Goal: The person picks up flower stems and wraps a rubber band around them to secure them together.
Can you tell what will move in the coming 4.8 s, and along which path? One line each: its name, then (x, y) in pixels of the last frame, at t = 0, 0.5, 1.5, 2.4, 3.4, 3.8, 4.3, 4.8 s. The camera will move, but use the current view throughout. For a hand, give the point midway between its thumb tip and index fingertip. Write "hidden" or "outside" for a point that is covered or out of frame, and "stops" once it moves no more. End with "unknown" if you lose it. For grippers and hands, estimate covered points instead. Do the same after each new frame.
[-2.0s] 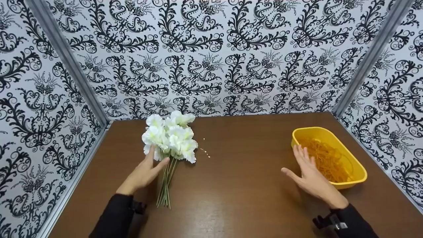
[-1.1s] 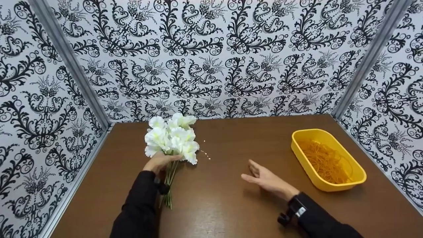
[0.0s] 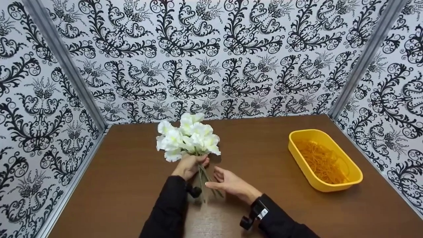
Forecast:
bunch of white flowers: (191, 145) (206, 139) (190, 141) (187, 143) (190, 151) (182, 154) (180, 151) (173, 150)
left hand: (208, 158) (221, 153) (209, 150) (206, 150) (213, 156) (206, 154) (203, 150) (196, 147)
right hand: (213, 177) (210, 180) (216, 179) (226, 180) (241, 183) (237, 176) (236, 168) (290, 142)

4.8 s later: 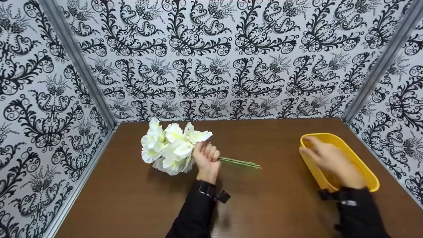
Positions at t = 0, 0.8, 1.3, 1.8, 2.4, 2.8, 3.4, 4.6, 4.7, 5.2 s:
bunch of white flowers: (181, 150) (184, 149) (185, 149) (185, 149) (185, 148) (186, 147) (189, 147) (197, 146) (198, 146) (202, 143)
orange rubber band: hidden hidden hidden hidden (287, 164) (276, 170) (268, 171) (255, 170) (254, 168) (255, 163)
left hand: (204, 148) (207, 148) (207, 148) (207, 148) (208, 147) (209, 148) (213, 150) (220, 151) (221, 151) (224, 151)
right hand: (302, 146) (337, 168) (343, 166) (335, 148) (293, 156) (278, 165) (269, 167) (254, 163) (254, 162) (256, 153)

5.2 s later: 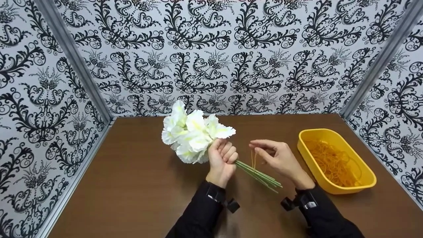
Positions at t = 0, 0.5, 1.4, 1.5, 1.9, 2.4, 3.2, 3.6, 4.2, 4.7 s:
bunch of white flowers: (200, 139) (184, 139) (185, 130) (188, 128) (204, 127) (186, 134) (168, 133) (204, 123) (190, 135) (171, 138)
orange rubber band: (254, 159) (237, 163) (245, 165) (248, 164) (251, 164) (238, 168) (236, 169) (250, 172) (243, 171) (231, 167)
left hand: (223, 147) (208, 142) (212, 142) (216, 143) (225, 146) (210, 143) (200, 141) (224, 149) (215, 146) (203, 144)
right hand: (254, 149) (237, 172) (252, 167) (257, 160) (257, 151) (235, 172) (242, 182) (258, 163) (237, 173) (226, 185)

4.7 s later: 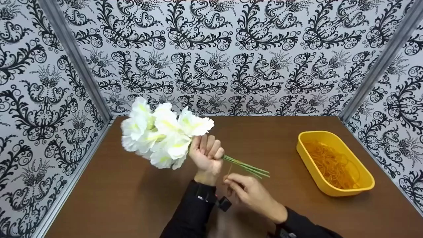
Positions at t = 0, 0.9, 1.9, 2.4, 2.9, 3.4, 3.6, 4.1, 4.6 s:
bunch of white flowers: (172, 138) (173, 129) (172, 129) (172, 130) (167, 130) (156, 132) stops
orange rubber band: (231, 167) (242, 166) (242, 167) (241, 167) (239, 172) (245, 164) stops
left hand: (203, 144) (208, 144) (208, 144) (209, 144) (205, 143) (190, 140) (189, 140) stops
right hand: (226, 186) (250, 171) (251, 173) (251, 176) (252, 187) (272, 184) (270, 176) (268, 164) (264, 168)

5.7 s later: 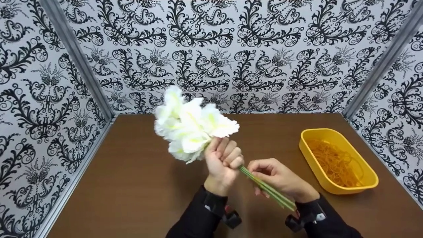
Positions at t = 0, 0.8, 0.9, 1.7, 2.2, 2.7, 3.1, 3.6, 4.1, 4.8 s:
bunch of white flowers: (198, 134) (181, 131) (181, 130) (191, 121) (214, 115) (224, 109) (249, 107) (242, 125) (240, 139) (241, 140)
orange rubber band: (256, 180) (248, 168) (249, 167) (242, 175) (239, 182) (239, 178) (243, 172) (241, 172) (242, 179) (241, 179)
left hand: (219, 145) (209, 142) (210, 142) (221, 137) (235, 138) (245, 141) (252, 152) (245, 159) (245, 167) (245, 167)
right hand: (253, 179) (266, 158) (264, 161) (244, 183) (243, 194) (240, 188) (241, 181) (241, 183) (245, 188) (244, 189)

